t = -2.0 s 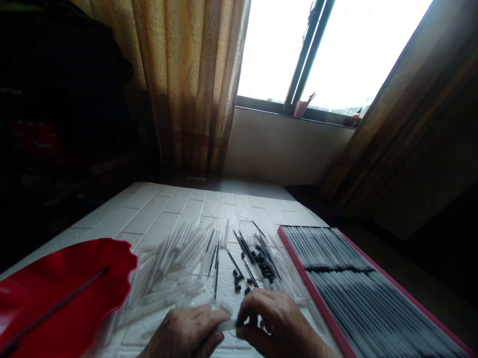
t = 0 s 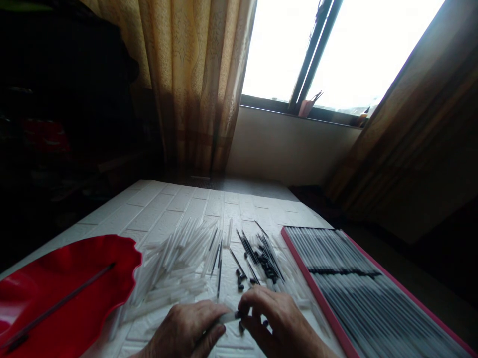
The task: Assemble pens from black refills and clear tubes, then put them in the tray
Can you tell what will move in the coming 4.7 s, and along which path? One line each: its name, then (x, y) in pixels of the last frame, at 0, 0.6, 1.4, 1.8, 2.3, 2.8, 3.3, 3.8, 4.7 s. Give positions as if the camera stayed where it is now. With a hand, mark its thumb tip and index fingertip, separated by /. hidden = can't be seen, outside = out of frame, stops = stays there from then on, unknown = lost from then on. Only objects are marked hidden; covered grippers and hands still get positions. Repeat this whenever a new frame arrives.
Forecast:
clear pen with black refill: (226, 317) (230, 320) (228, 319) (229, 319) (237, 289) (218, 303) (210, 308) (221, 309) (232, 311)
small black end plug: (238, 314) (237, 315) (237, 317) (237, 317) (269, 280) hidden hidden hidden hidden
left hand: (220, 327)/(233, 322) (225, 331)/(233, 324) (221, 328)/(231, 329) (222, 330)/(232, 328) (213, 305)/(218, 296) (208, 294)/(212, 288) (204, 324)/(217, 316) (218, 318)/(228, 314) (221, 322)/(226, 315)
right hand: (250, 318)/(243, 321) (240, 313)/(253, 337) (247, 318)/(251, 331) (240, 317)/(246, 332) (269, 282)/(262, 285) (251, 338)/(243, 339) (238, 309)/(232, 306) (244, 291)/(241, 291) (244, 318)/(233, 306)

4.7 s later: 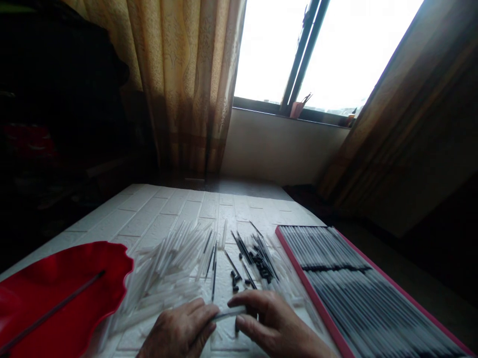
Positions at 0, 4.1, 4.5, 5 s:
left hand: (215, 324)/(220, 318) (212, 328)/(227, 321) (223, 337)/(233, 323) unknown
right hand: (238, 319)/(228, 308) (369, 277)/(359, 273) (265, 275)/(263, 284) (258, 285)/(258, 292)

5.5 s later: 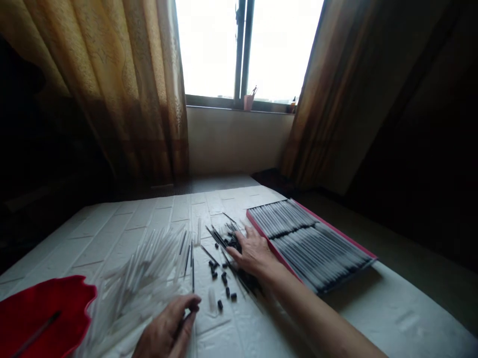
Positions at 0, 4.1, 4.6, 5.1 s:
black pen refill: (187, 313) hidden hidden (186, 289)
right hand: (228, 250)/(236, 236) (205, 265)/(206, 271) (225, 264)/(224, 274) (220, 262)/(216, 270)

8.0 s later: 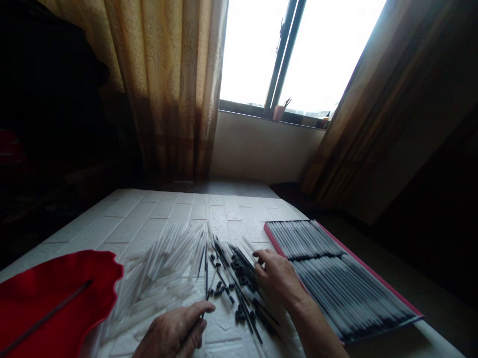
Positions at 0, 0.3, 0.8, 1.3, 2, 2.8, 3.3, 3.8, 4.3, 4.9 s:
black pen refill: hidden hidden hidden hidden hidden hidden (256, 254) (242, 260) (254, 253) (259, 244)
right hand: (260, 263)/(253, 257) (258, 261)/(253, 256) (236, 273)/(229, 278) (240, 270)/(235, 273) (248, 265)/(245, 272) (252, 255)/(248, 257) (265, 238)/(267, 245) (247, 254)/(246, 263) (265, 238)/(258, 247) (265, 239)/(260, 240)

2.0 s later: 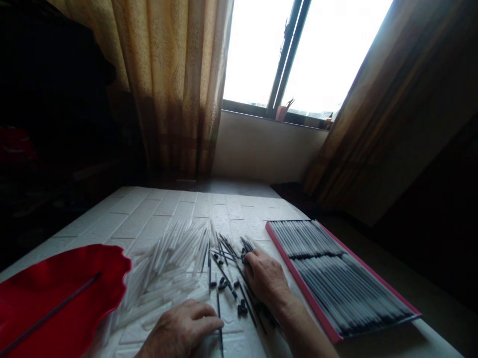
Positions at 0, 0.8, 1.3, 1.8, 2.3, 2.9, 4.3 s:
black pen refill: hidden hidden (258, 252) (245, 257) (257, 250) (261, 243) (267, 243)
left hand: (201, 337)/(223, 330) (196, 333)/(220, 328) (205, 328)/(221, 330) (204, 330)/(220, 330) (190, 297)/(205, 295) (190, 301)/(194, 302) (170, 297)/(175, 302)
right hand: (250, 263)/(247, 269) (254, 253)/(250, 255) (267, 237)/(269, 243) (249, 251)/(248, 261) (268, 237)/(260, 245) (267, 238)/(262, 239) (267, 238)/(267, 235)

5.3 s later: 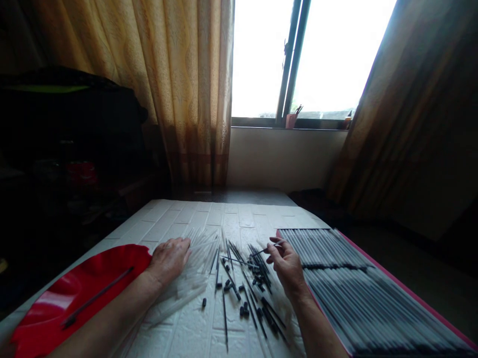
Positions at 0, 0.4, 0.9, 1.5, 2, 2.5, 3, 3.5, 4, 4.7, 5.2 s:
black pen refill: (267, 249) (265, 251) (256, 254) (254, 252) (241, 260) (244, 264) (245, 266) (249, 266) (248, 266) (249, 261) (243, 258)
clear pen tube: hidden (202, 267) (196, 269) (218, 268) (221, 272) stops
left hand: (190, 252)/(187, 252) (190, 269)/(191, 270) (200, 273)/(203, 270) (223, 271)/(225, 271) (226, 274)/(227, 275) (221, 270)/(223, 272) stops
right hand: (267, 242)/(269, 241) (266, 242)/(268, 241) (262, 243)/(264, 245) (265, 241)/(265, 245) (254, 247)/(257, 252) (251, 252)/(251, 258) (252, 255)/(251, 261) (255, 255)/(253, 262) (254, 255)/(253, 262) (256, 256)/(256, 262) (255, 246)/(256, 252)

